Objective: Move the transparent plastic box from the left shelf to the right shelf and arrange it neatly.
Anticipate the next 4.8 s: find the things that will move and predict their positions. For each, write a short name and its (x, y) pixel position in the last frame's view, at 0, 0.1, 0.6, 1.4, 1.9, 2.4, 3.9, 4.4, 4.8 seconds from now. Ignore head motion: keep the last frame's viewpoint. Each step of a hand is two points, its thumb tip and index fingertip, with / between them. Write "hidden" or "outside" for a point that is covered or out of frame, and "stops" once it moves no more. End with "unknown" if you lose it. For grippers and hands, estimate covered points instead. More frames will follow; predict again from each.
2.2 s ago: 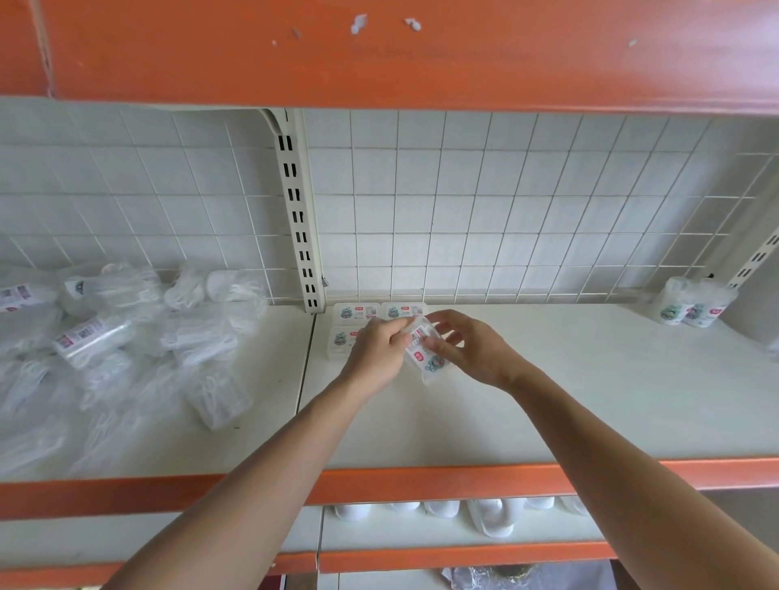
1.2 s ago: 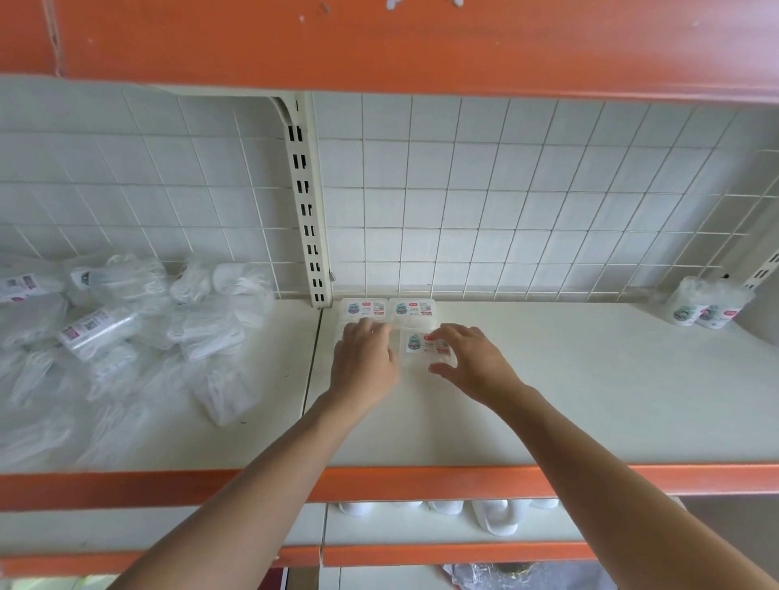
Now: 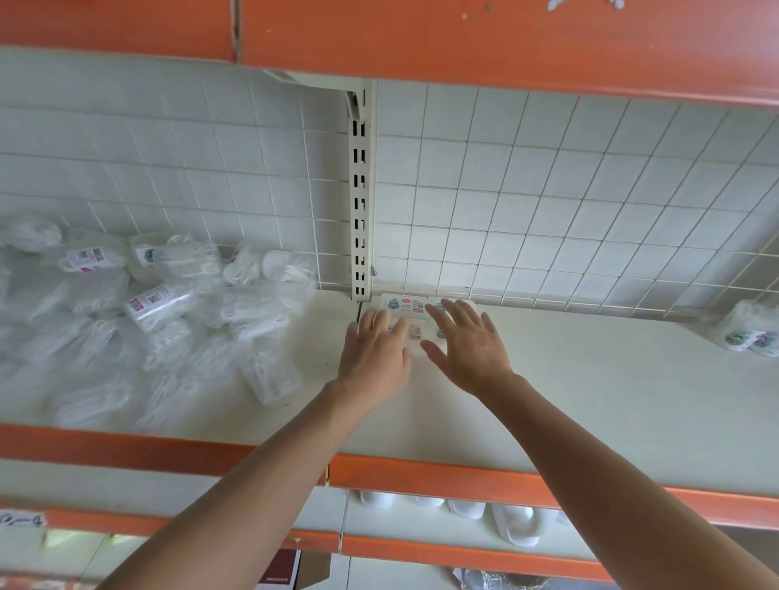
flat transparent plastic box: (269, 372) (269, 372) (270, 371) (272, 368) (354, 345) (477, 364) (456, 365) (431, 357) (419, 374)
flat transparent plastic box: (252, 305) (252, 305) (252, 305) (249, 305) (383, 306) (538, 378) hidden hidden (528, 380)
left hand: (406, 342)/(404, 313) (387, 340)/(380, 306) (283, 365)/(271, 352) (297, 385)/(273, 357) (355, 368)/(348, 337) (476, 377)/(474, 350) (432, 336)/(438, 338) (415, 355)/(423, 316) (406, 347)/(410, 348)
right hand: (424, 339)/(430, 300) (403, 339)/(410, 297) (292, 351)/(291, 306) (258, 321)/(269, 300) (382, 326)/(391, 296) (529, 389)/(529, 360) (466, 360)/(464, 342) (457, 357)/(455, 321) (434, 393)/(425, 349)

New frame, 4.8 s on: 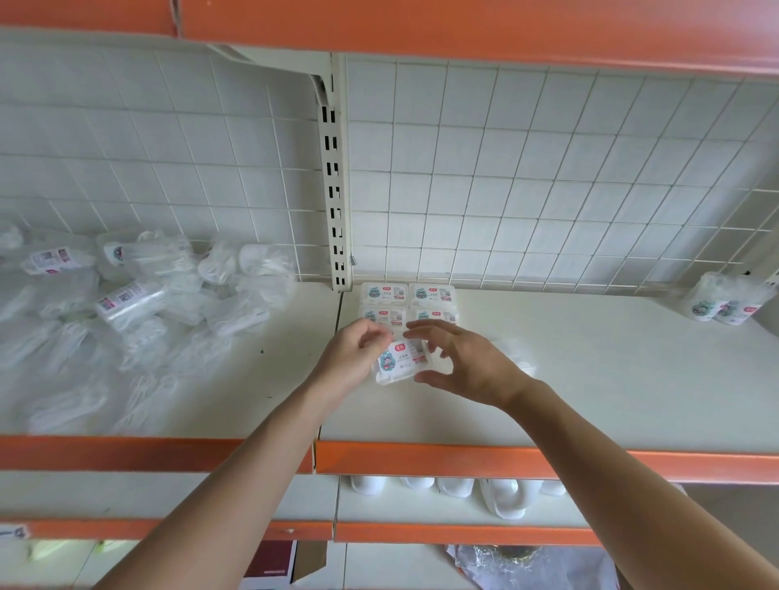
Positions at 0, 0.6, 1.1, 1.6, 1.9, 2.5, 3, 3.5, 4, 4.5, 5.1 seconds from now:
flat transparent plastic box: (400, 359) (381, 353) (380, 348) stops
flat transparent plastic box: (516, 358) (516, 358) (516, 358) (479, 354) (484, 353) (465, 333) (471, 362) (455, 337) (439, 359) (439, 353) (437, 351)
left hand: (387, 333)/(391, 334) (358, 377)/(368, 351) (359, 372)/(367, 343) (413, 380)/(421, 351) (446, 367)/(455, 340) (451, 357)/(442, 316) (447, 331)/(442, 321) (428, 328)/(426, 327) (398, 364)/(404, 353) (402, 368)/(409, 350) (397, 359)/(384, 323)
right hand: (417, 377)/(406, 334) (398, 377)/(398, 355) (396, 373)/(395, 352) (455, 366)/(458, 338) (471, 375)/(471, 333) (498, 334)/(484, 309) (481, 322)/(469, 321) (452, 364)/(462, 319) (446, 378)/(444, 349) (443, 371)/(443, 345) (412, 354)/(426, 313)

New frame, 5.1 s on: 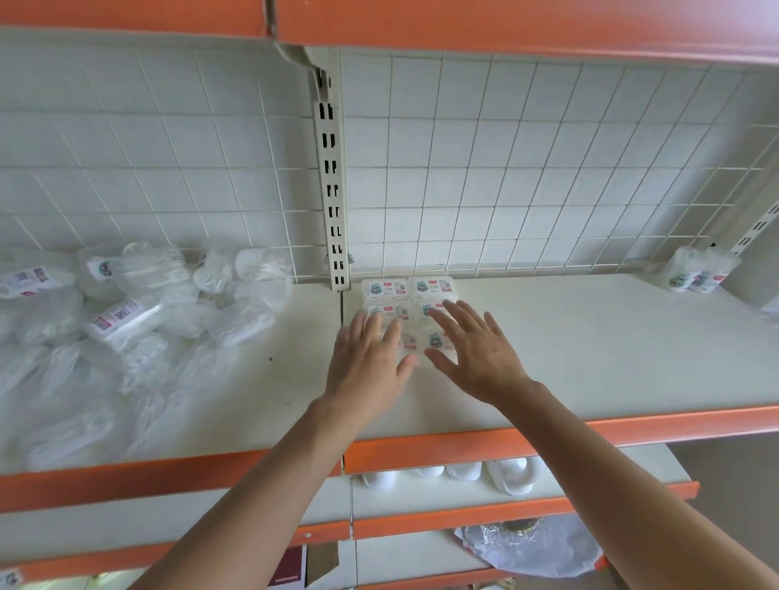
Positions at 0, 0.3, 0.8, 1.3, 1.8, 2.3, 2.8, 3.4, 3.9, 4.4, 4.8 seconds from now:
flat transparent plastic box: (241, 322) (241, 322) (239, 322) (237, 322) (234, 323) (242, 335) (274, 331) (371, 315) (478, 330) (484, 331) (451, 330)
flat transparent plastic box: (265, 293) (265, 293) (265, 293) (265, 293) (281, 301) (302, 298) (341, 310) (442, 310) (507, 337) (517, 337) (524, 337)
left hand: (413, 353)/(394, 319) (349, 346)/(322, 298) (245, 364)/(219, 319) (236, 345)/(228, 323) (227, 344)/(222, 319) (236, 345)/(229, 315) (268, 346)/(262, 320) (368, 331)/(355, 306) (458, 355)/(457, 314) (483, 362)/(454, 312) (453, 352)/(436, 299)
right hand: (427, 347)/(433, 306) (360, 343)/(365, 293) (271, 346)/(264, 291) (276, 321)/(261, 283) (265, 315)/(268, 296) (293, 297)/(293, 279) (338, 302)/(339, 292) (459, 297)/(462, 303) (547, 326)/(547, 326) (502, 327)/(499, 324) (470, 324)/(464, 317)

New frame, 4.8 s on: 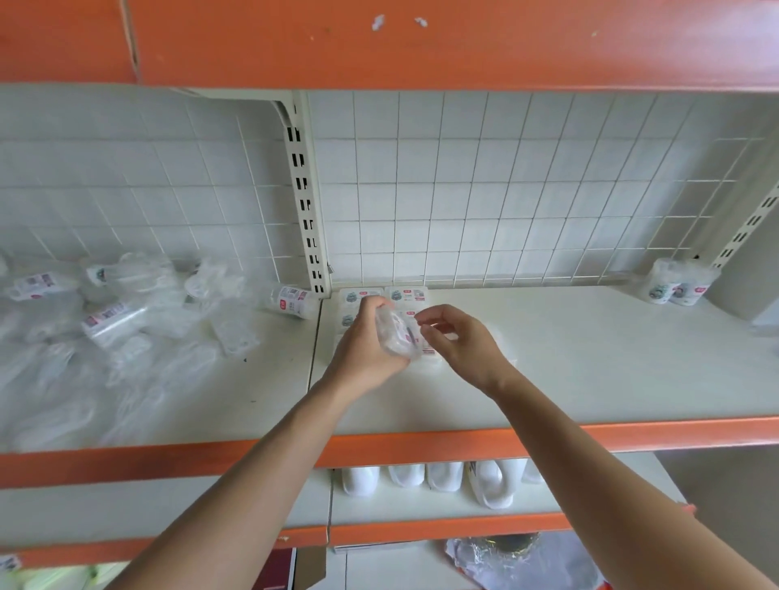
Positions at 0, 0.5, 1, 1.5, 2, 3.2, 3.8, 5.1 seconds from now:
flat transparent plastic box: (399, 332) (381, 337) (369, 338) (357, 364) (351, 386) stops
flat transparent plastic box: (503, 346) (503, 346) (503, 346) (503, 346) (503, 346) (488, 356) (436, 343) (431, 343)
left hand: (407, 354)/(393, 304) (396, 364)/(373, 315) (367, 338)/(350, 309) (337, 351)/(327, 355) (334, 408)/(336, 385) (454, 363)/(445, 329) (424, 333)/(416, 315) (403, 343)/(415, 324)
right hand: (425, 329)/(418, 321) (405, 329)/(404, 324) (391, 322)/(397, 316) (362, 402)/(363, 350) (367, 413)/(364, 381) (476, 363)/(487, 343) (443, 370)/(444, 330) (420, 371)/(431, 320)

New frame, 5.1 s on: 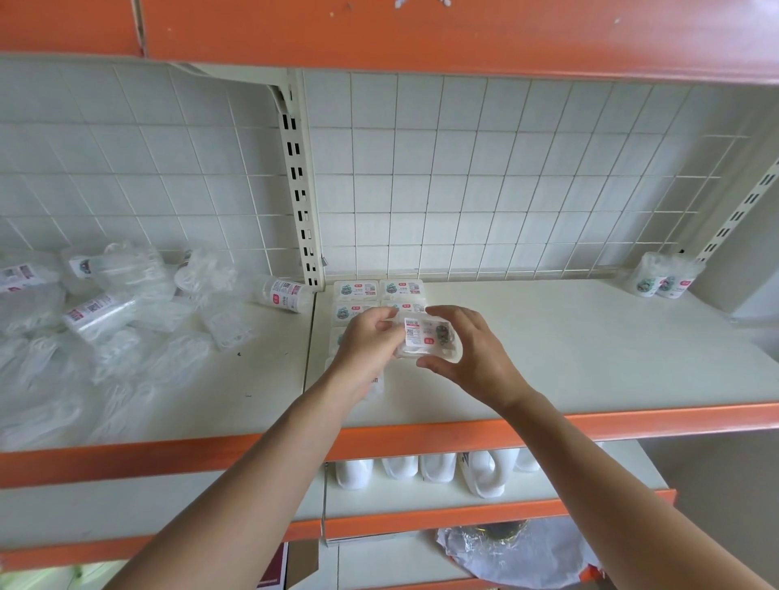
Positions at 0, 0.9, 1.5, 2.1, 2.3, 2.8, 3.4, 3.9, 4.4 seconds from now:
flat transparent plastic box: (427, 336) (428, 341) (419, 370) (418, 373) (417, 374) (423, 373) (429, 372) (429, 372) hidden
round transparent plastic container: (286, 294) (286, 294) (286, 294) (286, 294) (286, 294) (286, 294) (285, 298) (287, 297) (330, 276)
round transparent plastic container: (204, 274) (204, 274) (204, 274) (204, 274) (204, 274) (204, 274) (204, 274) (203, 261) (273, 252)
left hand: (402, 335)/(413, 317) (422, 351)/(417, 311) (374, 373)/(372, 364) (379, 393)/(380, 371) (381, 396)/(380, 373) (355, 362)/(342, 341) (237, 307)/(230, 287) (211, 283)/(213, 264) (269, 272)/(264, 235)
right hand: (418, 363)/(428, 313) (435, 325)/(441, 309) (432, 393)/(422, 360) (419, 391)/(416, 365) (417, 393)/(417, 367) (370, 360)/(378, 329) (274, 311)/(283, 277) (278, 312)/(291, 286) (319, 294)/(335, 262)

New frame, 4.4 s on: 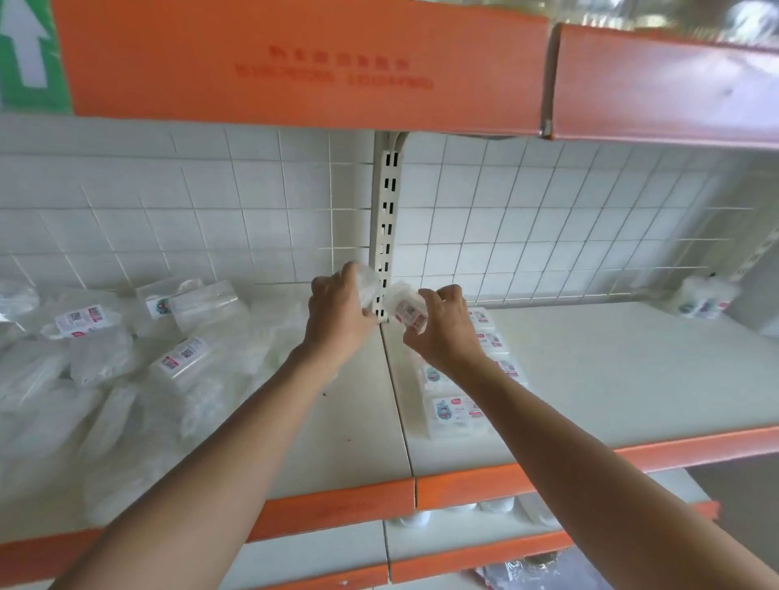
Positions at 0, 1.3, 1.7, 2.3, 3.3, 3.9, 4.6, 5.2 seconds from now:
round transparent plastic container: (408, 308) (776, 345) (757, 330) (763, 332) outside outside (768, 323) (764, 320)
round transparent plastic container: (362, 286) (679, 334) (692, 344) (705, 348) hidden (703, 331) stops
left hand: (365, 308)/(356, 270) (681, 341)/(686, 316) (710, 343)/(679, 326) (725, 329)/(705, 325) outside/(778, 290) outside (765, 333)/(763, 303) (764, 331)/(761, 300)
right hand: (412, 328)/(423, 295) (777, 357)/outside (759, 343)/(761, 326) (768, 345)/(757, 330) outside/(778, 308) outside (774, 325)/(759, 307) (767, 321)/(752, 301)

